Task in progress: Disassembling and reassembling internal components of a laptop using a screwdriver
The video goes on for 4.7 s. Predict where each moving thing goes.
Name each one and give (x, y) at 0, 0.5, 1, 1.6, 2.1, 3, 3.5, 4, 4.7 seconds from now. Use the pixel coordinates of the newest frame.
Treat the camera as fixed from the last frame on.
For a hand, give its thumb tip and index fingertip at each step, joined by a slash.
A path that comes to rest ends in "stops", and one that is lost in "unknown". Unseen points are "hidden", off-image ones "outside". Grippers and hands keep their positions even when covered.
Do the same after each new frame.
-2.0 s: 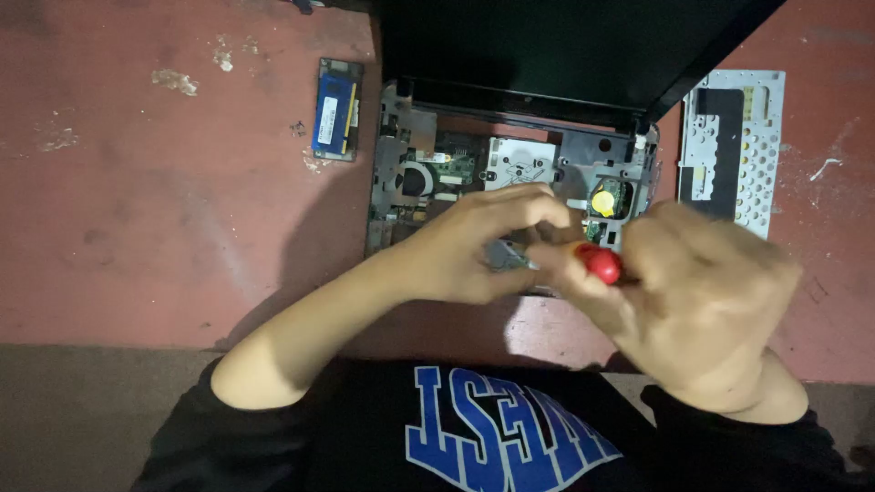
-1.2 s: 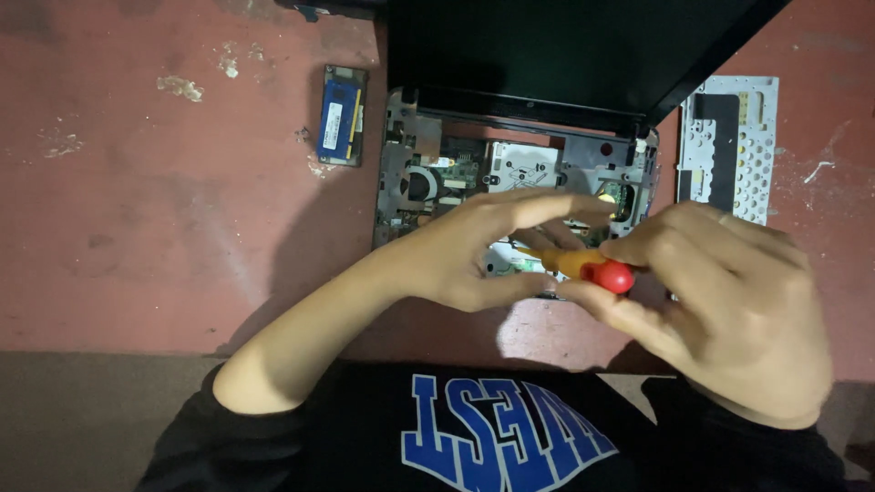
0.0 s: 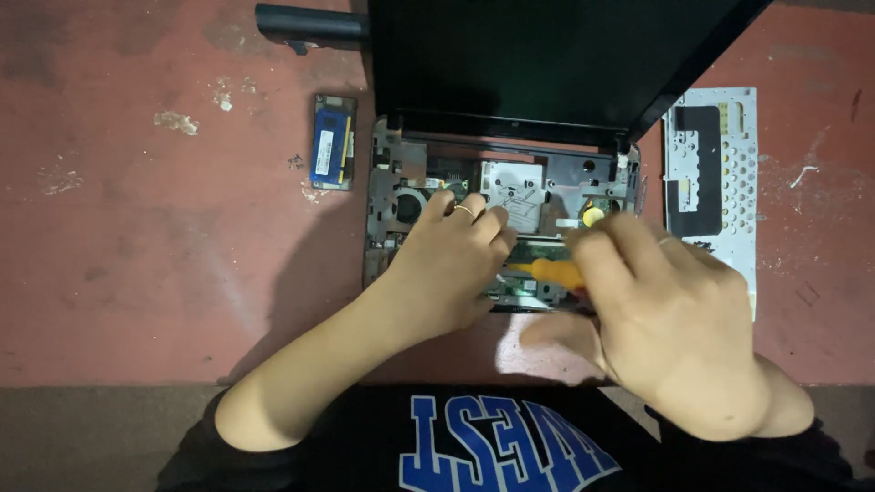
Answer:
yellow screwdriver with red cap: (558, 273) (564, 286) (540, 279) (633, 288) (658, 255) (626, 288) (616, 293) (613, 306) (645, 332)
left hand: (485, 291)/(499, 240) (483, 295)/(502, 238) (489, 299)/(500, 242) (482, 268)/(517, 215) (405, 276)/(407, 272) (456, 254)/(465, 259) (459, 251)/(467, 254) (455, 255)/(466, 255) (514, 288)/(512, 286)
right hand: (528, 337)/(590, 244) (520, 288)/(575, 278) (552, 321)/(553, 294) (643, 273)/(665, 271) (707, 228)/(707, 240) (696, 288)/(704, 283) (679, 295)/(686, 287) (663, 318)/(694, 312) (675, 378)/(749, 346)

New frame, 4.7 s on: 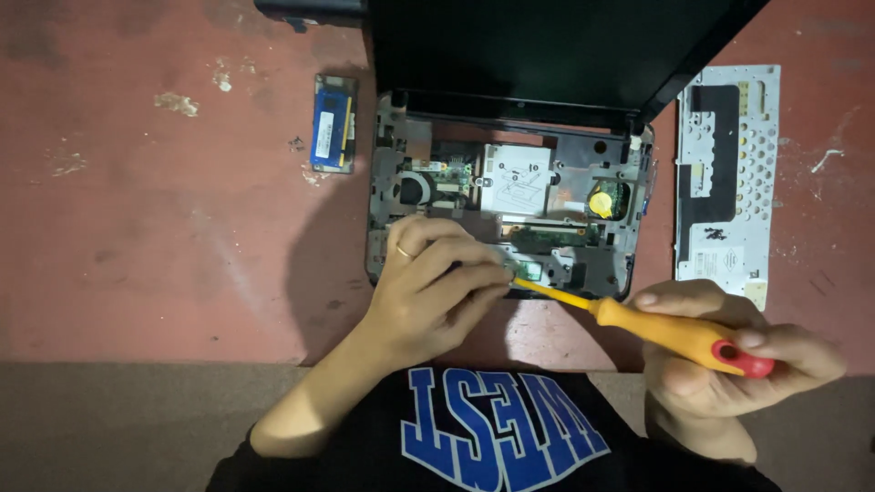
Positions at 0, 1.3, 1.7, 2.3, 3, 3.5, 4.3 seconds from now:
yellow screwdriver with red cap: (643, 324) (625, 262) (617, 271) (628, 274) (623, 277) (623, 270) (640, 294)
left hand: (510, 277)/(507, 276) (501, 285)/(503, 238) (492, 265)/(511, 232) (607, 320)/(606, 252) (621, 321)/(626, 255) (608, 310)/(629, 251) (587, 272)/(589, 274)
right hand: (670, 371)/(749, 341) (644, 323)/(623, 279) (630, 307)/(634, 304) (619, 305)/(665, 277) (622, 313)/(656, 275) (641, 296)/(658, 274) (591, 277)/(687, 311)

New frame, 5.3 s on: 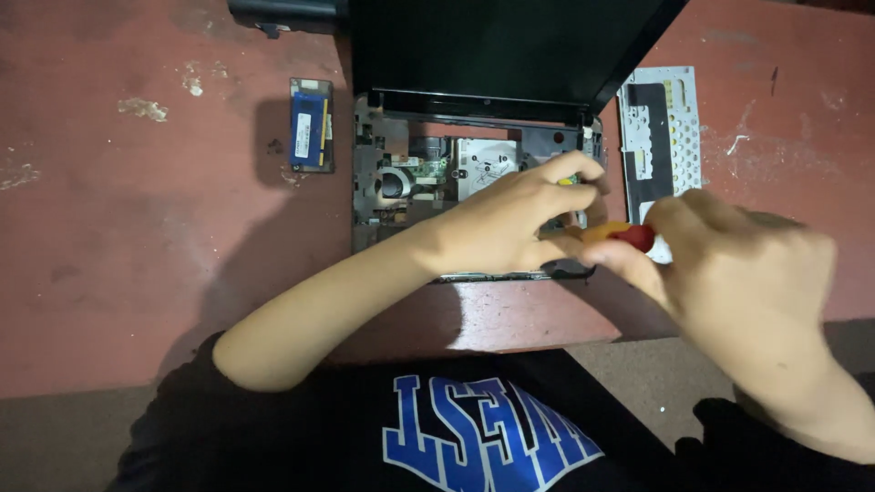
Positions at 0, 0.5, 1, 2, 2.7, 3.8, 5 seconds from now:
yellow screwdriver with red cap: (602, 236) (603, 239) (601, 224) (671, 140) (546, 207) (534, 251) (558, 275)
left hand: (588, 255)/(587, 237) (501, 276)/(515, 201) (499, 264)/(508, 216) (419, 250)/(418, 250) (387, 206)/(403, 210) (395, 202)/(409, 209) (417, 241)/(433, 233)
right hand: (583, 264)/(673, 250) (683, 260)/(621, 221) (608, 250)/(602, 202) (700, 141)/(744, 95) (577, 219)/(619, 192) (531, 285)/(585, 265) (659, 289)/(543, 262)

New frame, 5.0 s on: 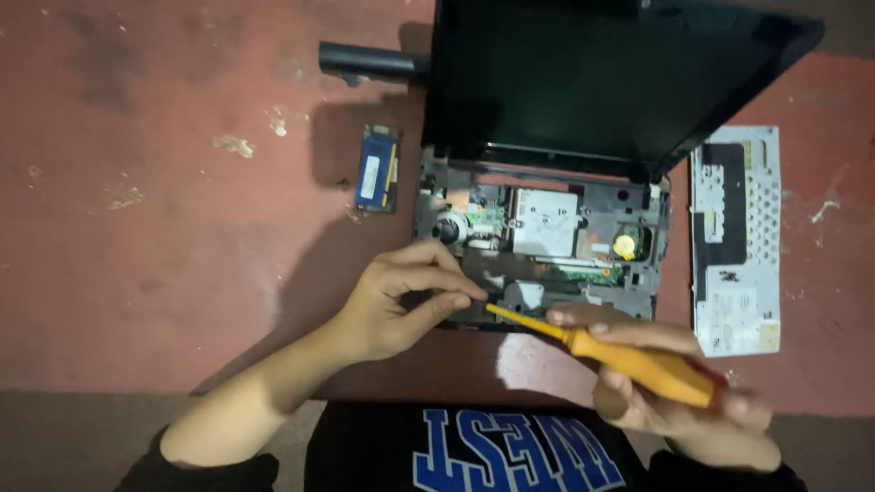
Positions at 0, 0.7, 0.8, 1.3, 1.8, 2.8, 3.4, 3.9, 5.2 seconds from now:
yellow screwdriver with red cap: (608, 354) (582, 329) (575, 327) (535, 326) (552, 320) (545, 337) (536, 331) (550, 337) (516, 329)
left hand: (466, 298)/(482, 291) (487, 320)/(493, 286) (485, 317)/(488, 288) (461, 288)/(484, 288) (552, 345)/(552, 305) (529, 330)/(559, 320) (527, 333)/(564, 311) (543, 355)/(537, 328) (461, 293)/(452, 320)
right hand: (722, 389)/(593, 338) (575, 335)/(625, 333) (567, 338)/(612, 338) (575, 353)/(550, 327) (524, 372)/(599, 301) (570, 382)/(543, 340) (584, 385)/(545, 344) (531, 400)/(625, 354) (509, 343)/(550, 365)

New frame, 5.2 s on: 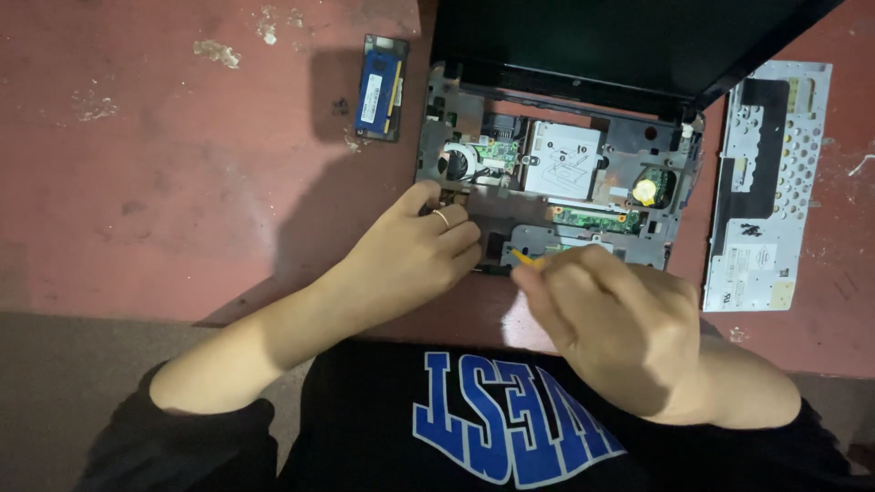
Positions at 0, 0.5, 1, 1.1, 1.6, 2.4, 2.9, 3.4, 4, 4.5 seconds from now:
yellow screwdriver with red cap: (528, 261) (616, 267) (686, 306) (686, 306) (696, 327) (700, 317) (701, 302) (688, 300) (714, 298) (723, 304)
left hand: (468, 226)/(457, 255) (488, 242)/(494, 250) (522, 212)/(539, 229) (525, 217)/(540, 234) (536, 232)/(546, 244) (539, 228)/(543, 239) (549, 241)/(562, 239) (546, 282)/(554, 275) (587, 306)/(572, 225) (555, 284)/(562, 244)
right hand: (519, 275)/(562, 300) (592, 250)/(647, 241) (750, 298)/(805, 338) (758, 303)/(806, 336) (754, 329)/(810, 363) (679, 323)/(827, 361) (724, 295)/(827, 319) (729, 286)/(794, 295) (760, 287)/(830, 304) (730, 288)/(815, 322)

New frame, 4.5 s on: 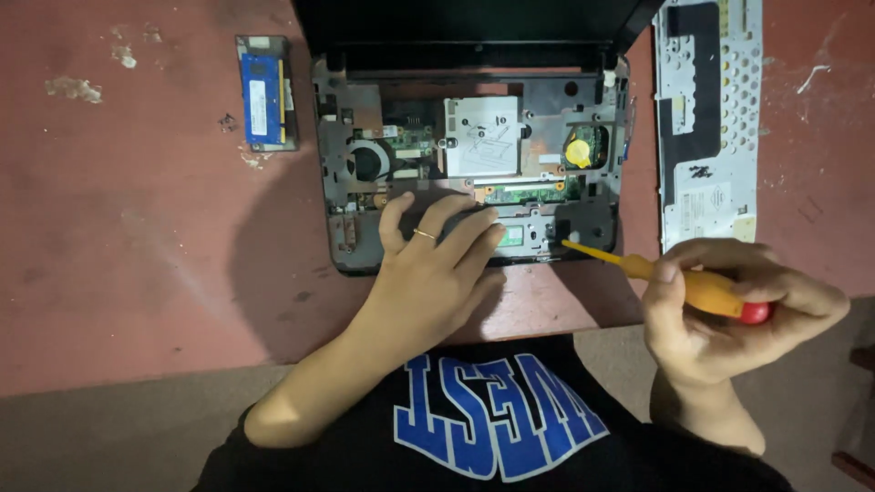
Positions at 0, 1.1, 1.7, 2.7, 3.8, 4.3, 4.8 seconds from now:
yellow screwdriver with red cap: (656, 275) (610, 259) (627, 254) (617, 275) (633, 271) (650, 266) (639, 268)
left hand: (497, 273)/(493, 232) (495, 270)/(492, 232) (572, 330)/(602, 222) (597, 280)/(607, 264) (577, 261)/(620, 255) (553, 273)/(582, 202) (606, 280)/(591, 270)
right hand: (662, 256)/(748, 283) (590, 318)/(627, 281) (594, 278)/(684, 257) (602, 321)/(709, 289) (683, 328)/(635, 278) (601, 263)/(673, 275) (594, 270)/(685, 267)

